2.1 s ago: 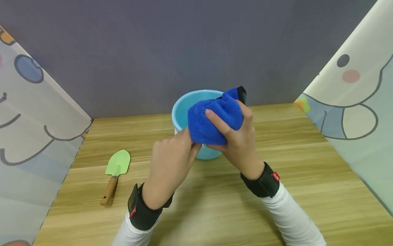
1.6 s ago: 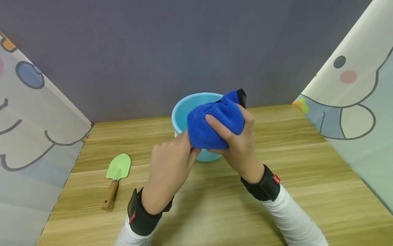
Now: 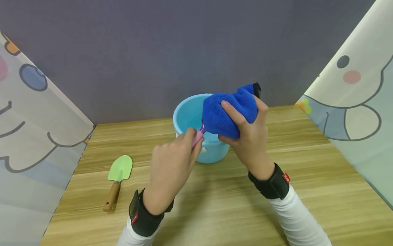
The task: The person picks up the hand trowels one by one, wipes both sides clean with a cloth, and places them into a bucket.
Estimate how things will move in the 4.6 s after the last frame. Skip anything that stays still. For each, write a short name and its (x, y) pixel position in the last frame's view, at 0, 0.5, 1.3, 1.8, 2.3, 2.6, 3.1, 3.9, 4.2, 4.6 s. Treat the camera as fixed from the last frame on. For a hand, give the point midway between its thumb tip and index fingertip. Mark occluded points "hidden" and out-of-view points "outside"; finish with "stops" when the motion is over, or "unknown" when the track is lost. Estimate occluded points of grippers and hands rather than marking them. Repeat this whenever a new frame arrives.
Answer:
blue cloth with black trim: (230, 112) (234, 109) (241, 107) (246, 104) (255, 100) (258, 100) (252, 107) (209, 131) (205, 134) (207, 134)
purple trowel with pink handle: (203, 130) (205, 128) (208, 127) (208, 126) (208, 125) (208, 125) (207, 126) (208, 109) stops
left hand: (196, 142) (195, 143) (197, 143) (195, 142) (194, 141) (194, 142) (193, 142) (183, 152) stops
right hand: (219, 118) (223, 113) (232, 109) (237, 106) (247, 101) (249, 100) (241, 111) (201, 145) (196, 148) (198, 145)

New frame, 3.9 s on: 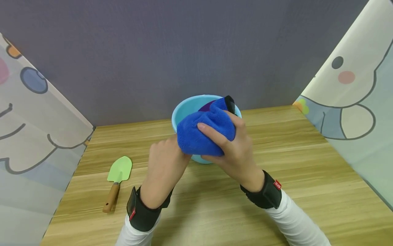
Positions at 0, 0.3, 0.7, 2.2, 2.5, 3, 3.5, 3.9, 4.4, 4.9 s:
blue cloth with black trim: (206, 130) (202, 134) (204, 133) (219, 119) (219, 119) (224, 115) (227, 114) (229, 113) (233, 110) (239, 107)
purple trowel with pink handle: (205, 109) (205, 112) (206, 111) (202, 141) (202, 140) (203, 135) (204, 133) (206, 131) (207, 129) (208, 128)
left hand: (181, 151) (181, 153) (183, 153) (197, 145) stops
right hand: (198, 144) (194, 147) (196, 144) (211, 125) (212, 123) (217, 119) unknown

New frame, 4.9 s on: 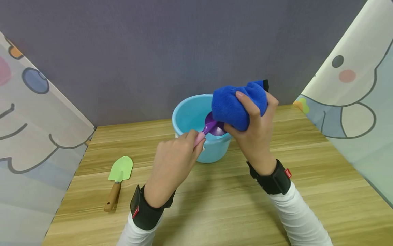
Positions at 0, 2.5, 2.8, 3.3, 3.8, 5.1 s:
blue cloth with black trim: (239, 106) (260, 107) (234, 118) (205, 136) (205, 136) (210, 138)
purple trowel with pink handle: (209, 127) (203, 120) (201, 121) (230, 106) (236, 108) (242, 116)
left hand: (197, 144) (191, 131) (190, 132) (184, 135) (183, 141) (197, 143)
right hand: (231, 105) (251, 109) (227, 124) (198, 146) (199, 148) (206, 147)

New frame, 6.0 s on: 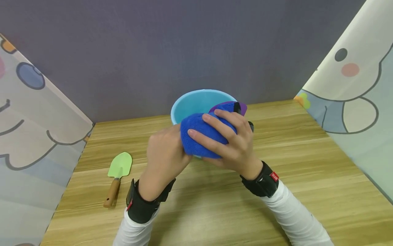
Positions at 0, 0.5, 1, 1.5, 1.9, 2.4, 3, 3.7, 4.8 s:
blue cloth with black trim: (209, 132) (212, 128) (213, 126) (214, 126) (215, 125) (220, 124) (223, 121) (225, 119) (233, 114)
purple trowel with pink handle: (216, 109) (217, 107) (217, 105) (217, 104) (188, 139) (201, 127) (203, 125) (205, 124) (205, 122)
right hand: (191, 146) (195, 138) (197, 135) (201, 132) (203, 131) (213, 123) (217, 118) (220, 116) (228, 106)

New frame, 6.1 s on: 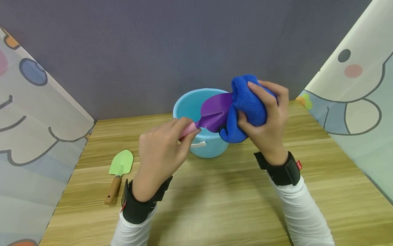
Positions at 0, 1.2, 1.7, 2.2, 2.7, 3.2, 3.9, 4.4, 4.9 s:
blue cloth with black trim: (247, 108) (245, 113) (234, 122) (227, 127) (222, 127) (218, 127) stops
purple trowel with pink handle: (206, 119) (201, 114) (202, 118) (202, 122) (200, 127) (196, 131) stops
left hand: (193, 130) (187, 124) (191, 126) (193, 129) (195, 131) (195, 134) stops
right hand: (248, 97) (249, 103) (230, 117) (222, 124) (215, 126) (211, 125) stops

